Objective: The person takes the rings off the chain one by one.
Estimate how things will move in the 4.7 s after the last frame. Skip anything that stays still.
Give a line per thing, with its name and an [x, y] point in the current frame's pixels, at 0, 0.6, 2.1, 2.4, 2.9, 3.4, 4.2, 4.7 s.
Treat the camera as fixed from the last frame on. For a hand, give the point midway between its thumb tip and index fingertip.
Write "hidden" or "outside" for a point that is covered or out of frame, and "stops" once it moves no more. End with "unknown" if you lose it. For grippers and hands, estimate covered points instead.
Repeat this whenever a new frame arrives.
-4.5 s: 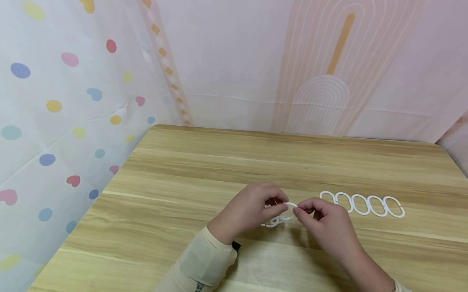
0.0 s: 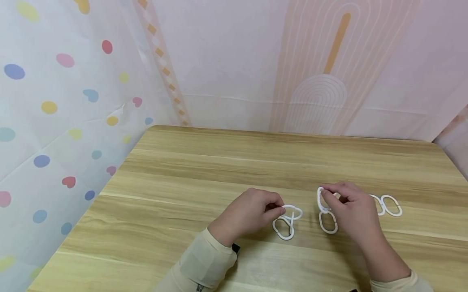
white plastic C-ring: [323, 200] [334, 214] [346, 224] [346, 224] [346, 226] hidden hidden hidden
right hand: [309, 190] [318, 204] [331, 211] [330, 212] [311, 199] [288, 209] [285, 212] unknown

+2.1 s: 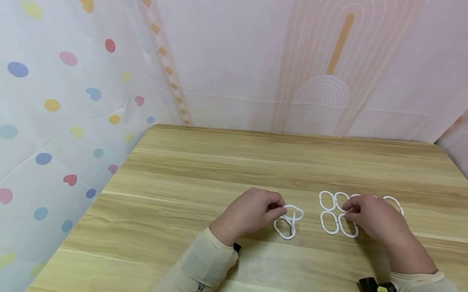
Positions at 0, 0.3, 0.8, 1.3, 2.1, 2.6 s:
right hand: [332, 212] [332, 213] [313, 200] [290, 209] [287, 212] unknown

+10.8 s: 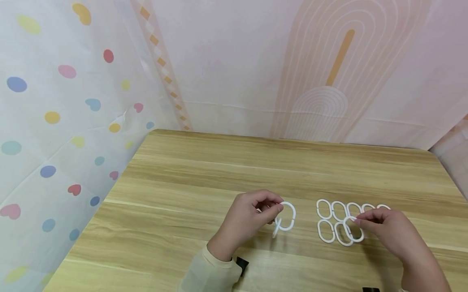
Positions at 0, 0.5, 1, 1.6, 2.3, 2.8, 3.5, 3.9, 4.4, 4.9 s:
chain of white plastic rings: [284, 218] [285, 218] [285, 219] [284, 219] [285, 219] [286, 221] [285, 225] [283, 225] [284, 226] [284, 229]
white plastic C-ring: [354, 230] [358, 231] [360, 233] [361, 236] stops
white plastic C-ring: [287, 216] [287, 216] [287, 216] [286, 217] [287, 217] [288, 218] [287, 223] [285, 223] [287, 223] [287, 226]
right hand: [342, 218] [346, 219] [350, 222] [353, 228] [353, 223] [344, 215] [319, 216] [308, 217] [299, 216] [291, 217]

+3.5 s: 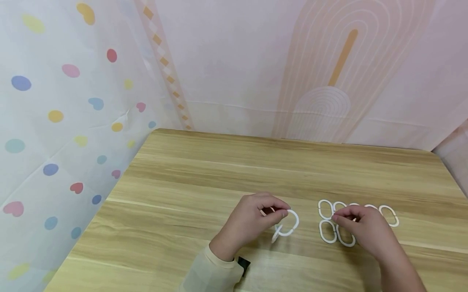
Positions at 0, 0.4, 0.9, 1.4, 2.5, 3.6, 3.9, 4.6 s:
chain of white plastic rings: [287, 225] [285, 225] [286, 225] [285, 229] [281, 236] [289, 227] [294, 224] hidden
white plastic C-ring: [289, 222] [287, 222] [289, 223] [289, 226] [293, 228] [296, 223] [302, 218] hidden
left hand: [278, 211] [277, 213] [278, 216] [279, 220] [282, 226] stops
right hand: [321, 216] [310, 217] [301, 216] [293, 216] [281, 229] [293, 222] [299, 218] unknown

